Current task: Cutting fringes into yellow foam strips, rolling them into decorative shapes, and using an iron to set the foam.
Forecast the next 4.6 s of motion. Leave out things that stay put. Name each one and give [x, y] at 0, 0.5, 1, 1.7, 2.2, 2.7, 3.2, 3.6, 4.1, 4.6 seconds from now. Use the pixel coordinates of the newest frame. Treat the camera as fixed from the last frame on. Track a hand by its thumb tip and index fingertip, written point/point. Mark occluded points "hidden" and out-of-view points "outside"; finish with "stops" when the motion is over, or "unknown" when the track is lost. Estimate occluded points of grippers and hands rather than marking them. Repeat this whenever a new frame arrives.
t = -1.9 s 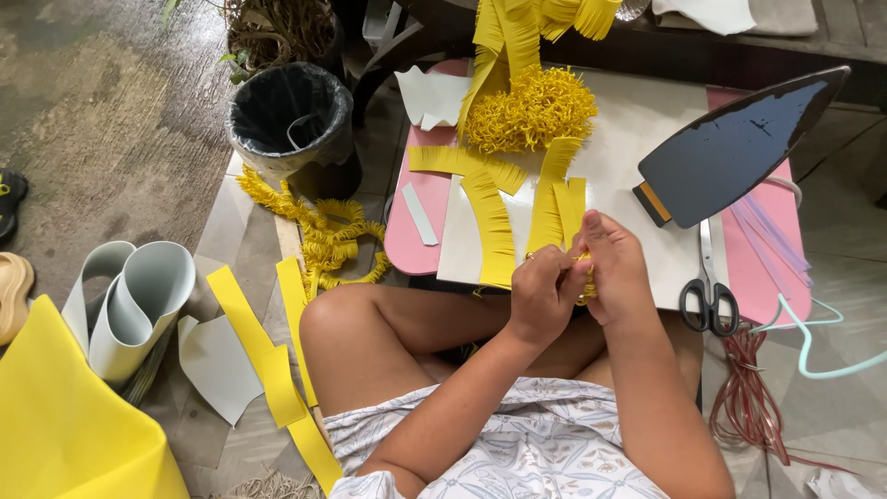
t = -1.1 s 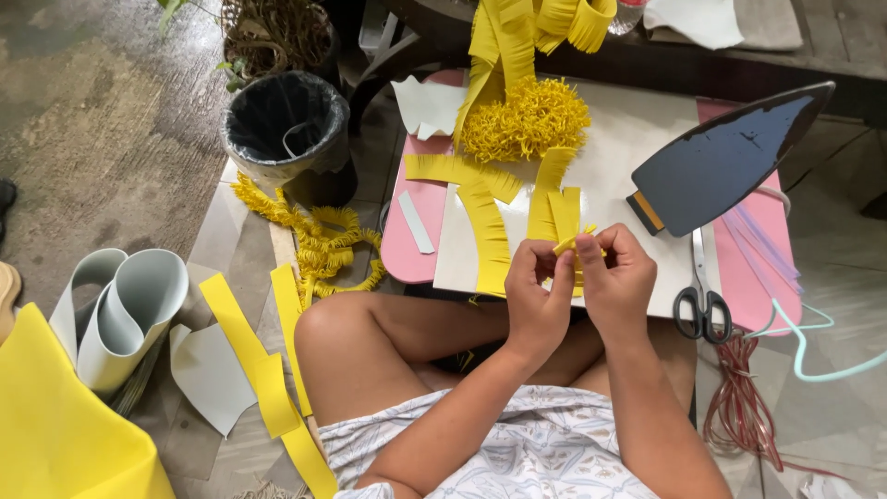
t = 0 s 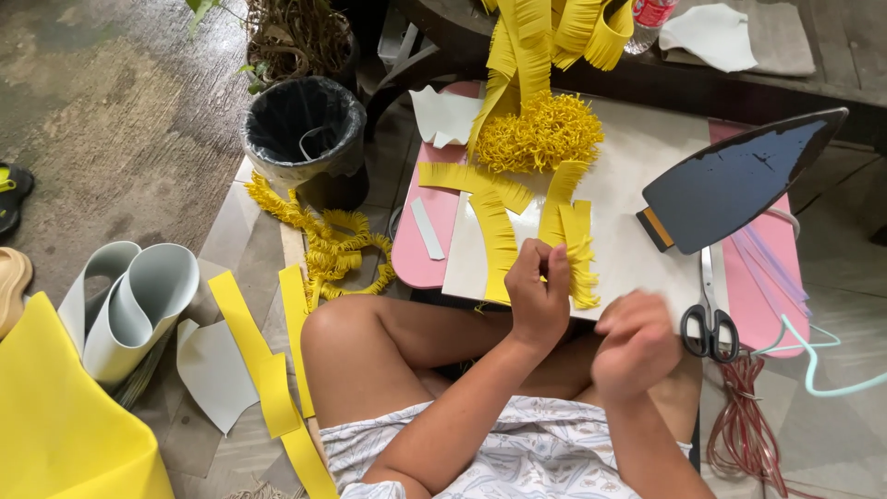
curled yellow fringed foam strip: [582, 273] [595, 313] [581, 274] [602, 268] [599, 281] [596, 276] [589, 290] [569, 258] [571, 260] [564, 279]
left hand: [557, 245]/[556, 274] [598, 272]/[577, 295] [558, 248]/[558, 281] [593, 267]/[595, 260] [599, 279]/[595, 271] [602, 275]/[596, 253] [598, 282]/[589, 271] [552, 256]/[554, 237] [592, 290]/[582, 268] [589, 293]/[576, 275]
right hand: [666, 324]/[613, 333] [611, 232]/[602, 279] [676, 246]/[606, 239] [627, 225]/[622, 262] [622, 242]/[621, 279] [609, 255]/[616, 289] [603, 261]/[609, 290] [579, 271]/[586, 261] [594, 269]/[598, 260] [636, 273]/[632, 253]

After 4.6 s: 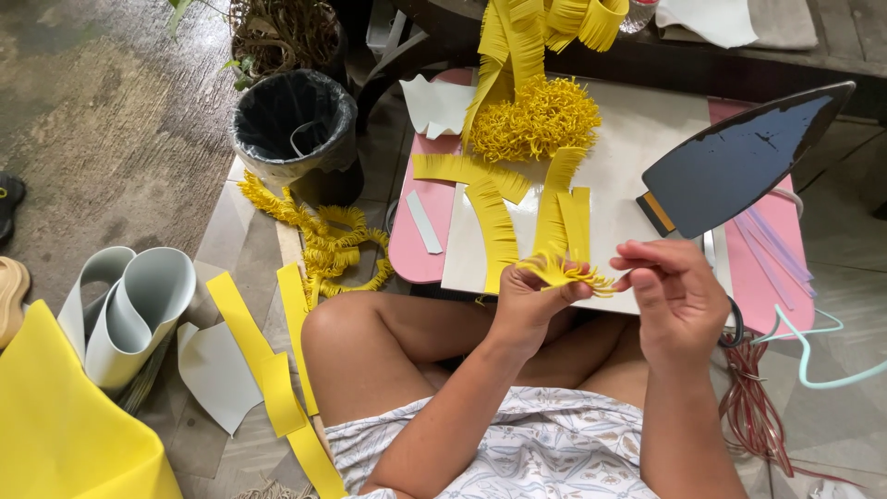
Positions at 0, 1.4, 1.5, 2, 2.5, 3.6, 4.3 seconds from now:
curled yellow fringed foam strip: [563, 274] [575, 248] [576, 251] [599, 280] [605, 294] [591, 261] [623, 262]
left hand: [589, 288]/[575, 270] [579, 264]/[559, 247] [569, 259]/[557, 248] [589, 277]/[583, 258] [595, 277]/[593, 268] [577, 275]/[569, 265] [590, 274]/[588, 269]
right hand: [636, 268]/[633, 247] [595, 269]/[607, 270] [596, 270]/[609, 273] [658, 295]/[614, 237] [601, 279]/[605, 265] [587, 279]/[616, 234] [609, 265]/[615, 260]

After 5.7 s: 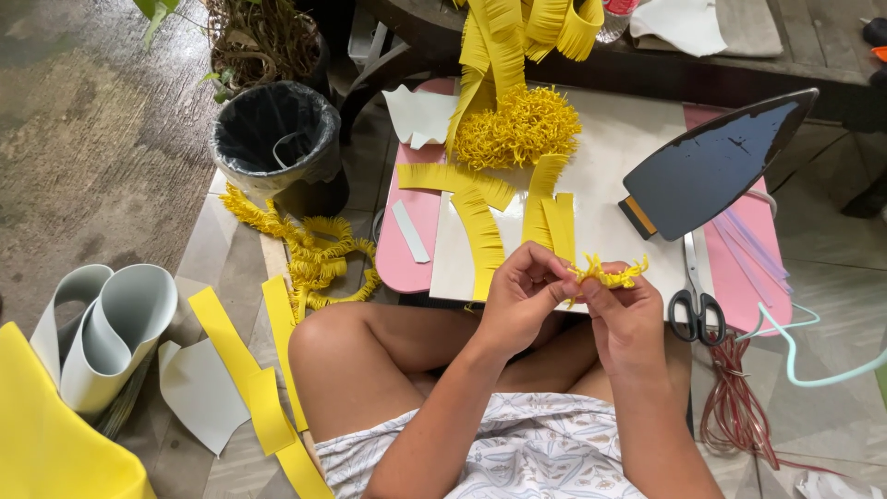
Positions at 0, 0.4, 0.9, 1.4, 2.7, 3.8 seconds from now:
curled yellow fringed foam strip: [606, 274] [587, 296] [595, 288] [577, 294] [577, 298] [603, 306]
left hand: [580, 284]/[568, 271] [582, 280]/[583, 270] [577, 292]/[572, 276] [568, 274]/[578, 274] [587, 297]/[578, 277] [614, 289]/[600, 276]
right hand: [589, 284]/[598, 273] [568, 305]/[587, 294] [581, 296]/[592, 281] [586, 289]/[594, 282] [584, 298]/[587, 290] [612, 272]/[617, 268]

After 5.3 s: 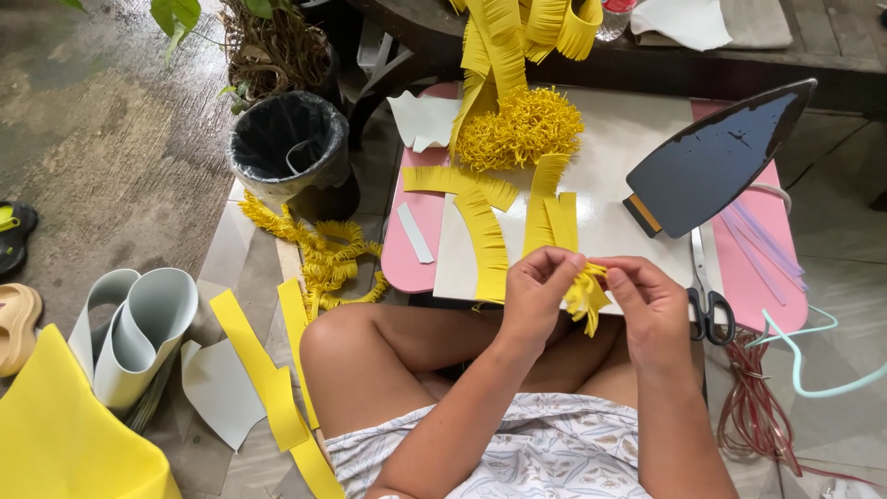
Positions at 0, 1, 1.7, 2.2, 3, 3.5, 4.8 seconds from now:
curled yellow fringed foam strip: [585, 294] [604, 286] [543, 318] [418, 236] [417, 249] [368, 258] hidden
flat yellow fringed foam strip: [486, 243] [486, 243] [486, 243] [486, 243] [486, 257] [511, 292] [608, 181]
left hand: [585, 257]/[582, 263] [599, 300]/[586, 289] [544, 324]/[533, 313] [412, 247]/[390, 227] [417, 252]/[389, 237] [373, 258]/[361, 250] [624, 217]/[613, 210]
right hand: [611, 268]/[597, 260] [623, 270]/[601, 255] [540, 283]/[550, 299] [596, 268]/[602, 270] [525, 294]/[515, 289] [579, 303]/[592, 298] [699, 317]/[723, 295]

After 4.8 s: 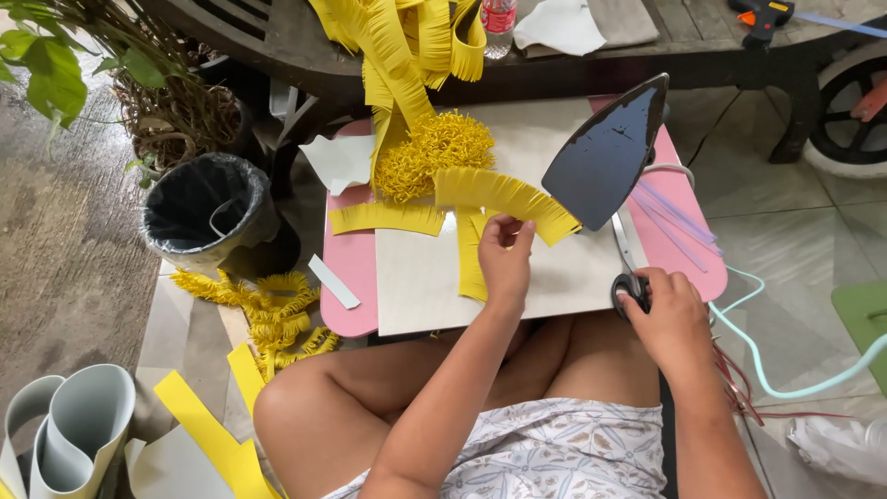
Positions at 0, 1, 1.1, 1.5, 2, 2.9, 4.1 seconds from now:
flat yellow fringed foam strip: [507, 193] [523, 192] [519, 191] [521, 194] [524, 187] [538, 194] [541, 194]
black-handled scissors: [628, 270] [616, 271] [611, 263] [613, 256] [619, 257] [623, 251] [632, 258]
left hand: [531, 223]/[522, 217] [544, 222]/[532, 231] [545, 220]/[534, 231] [544, 223]/[534, 226] [539, 228]/[514, 201] [538, 231]/[527, 204] [536, 230]/[528, 205]
right hand: [624, 301]/[640, 276] [643, 293]/[636, 281] [640, 286]/[633, 276] [647, 272]/[640, 268] [654, 273]/[647, 268] [659, 263]/[653, 262] [665, 271]/[660, 267]

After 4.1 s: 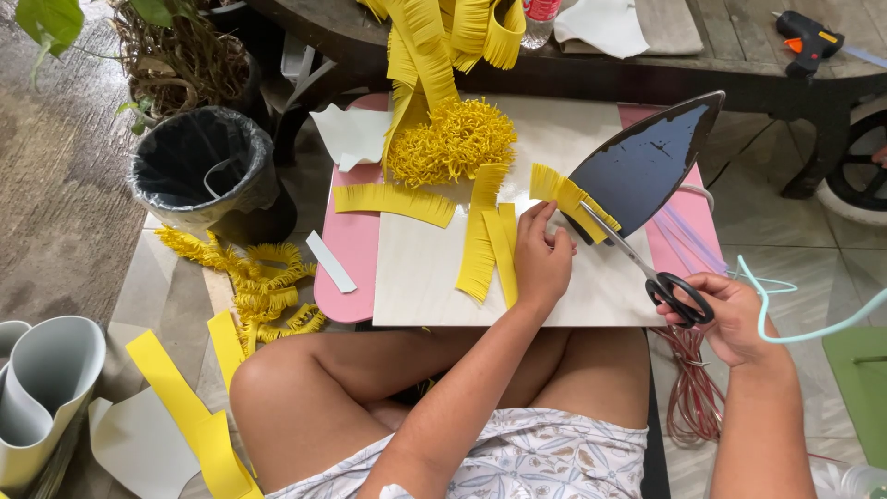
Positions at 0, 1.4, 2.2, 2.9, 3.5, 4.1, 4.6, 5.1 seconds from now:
black-handled scissors: [651, 274] [633, 271] [635, 266] [639, 264] [635, 270] [639, 266] [638, 261] [629, 271]
right hand: [684, 293]/[678, 288] [664, 288]/[661, 286] [666, 282]/[663, 279] [674, 281]/[673, 275] [665, 288]/[663, 285] [672, 287]/[672, 280] [669, 280]/[673, 275] [660, 288]/[658, 284]

